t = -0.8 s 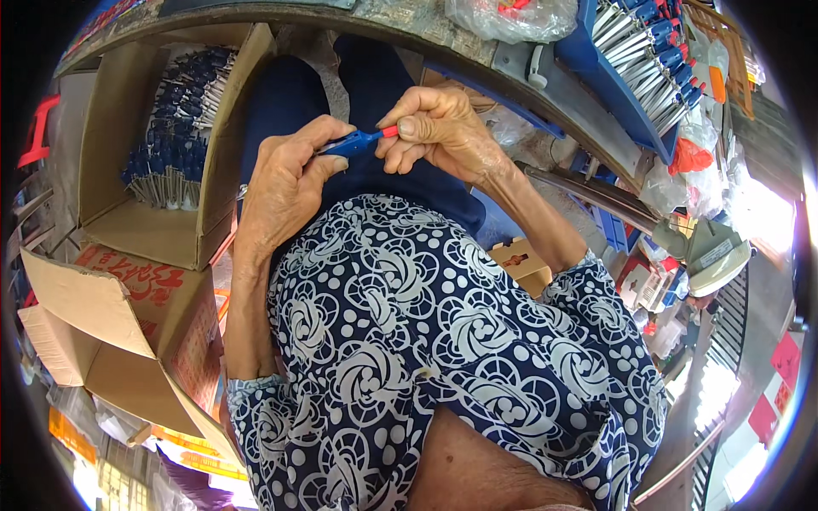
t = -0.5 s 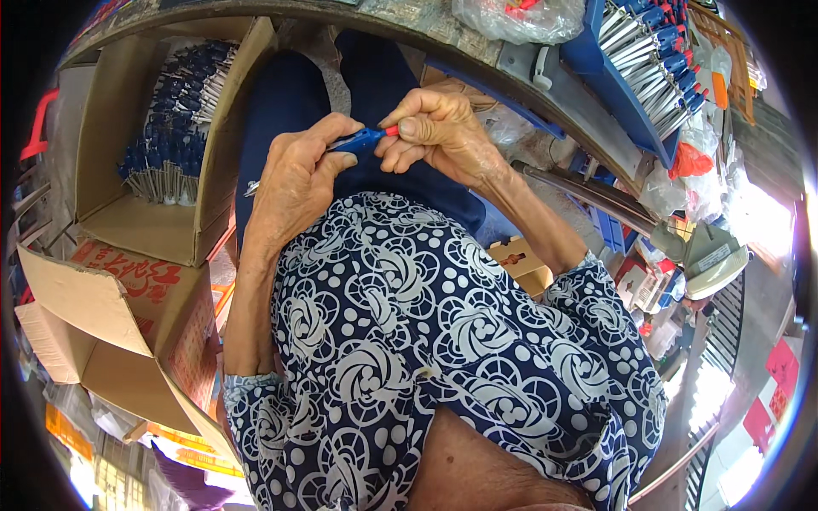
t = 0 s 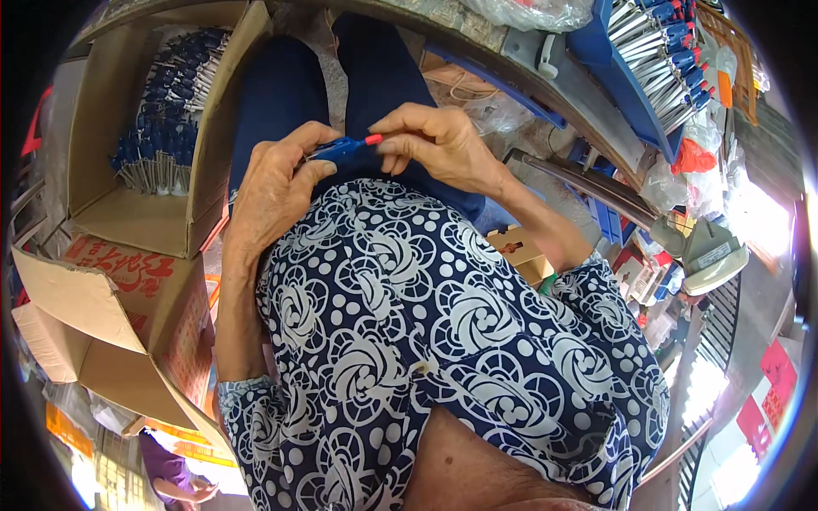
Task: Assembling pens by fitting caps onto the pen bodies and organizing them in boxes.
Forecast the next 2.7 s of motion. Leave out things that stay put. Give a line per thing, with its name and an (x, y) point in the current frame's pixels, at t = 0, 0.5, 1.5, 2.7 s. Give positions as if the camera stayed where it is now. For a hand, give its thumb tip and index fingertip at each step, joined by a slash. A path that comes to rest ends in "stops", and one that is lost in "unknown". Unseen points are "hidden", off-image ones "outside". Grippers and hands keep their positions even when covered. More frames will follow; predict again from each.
bunch of blue and silver pen bodies: (329, 151) (341, 191) (362, 197) (366, 199)
small red pen cap: (373, 139) (384, 184) hidden hidden
left hand: (329, 166)/(338, 147) (343, 199)/(349, 180) (363, 204)/(370, 187) (359, 207)/(367, 186)
right hand: (386, 140)/(374, 137) (389, 187)/(389, 186) (393, 193)/(390, 193) (395, 190)/(397, 191)

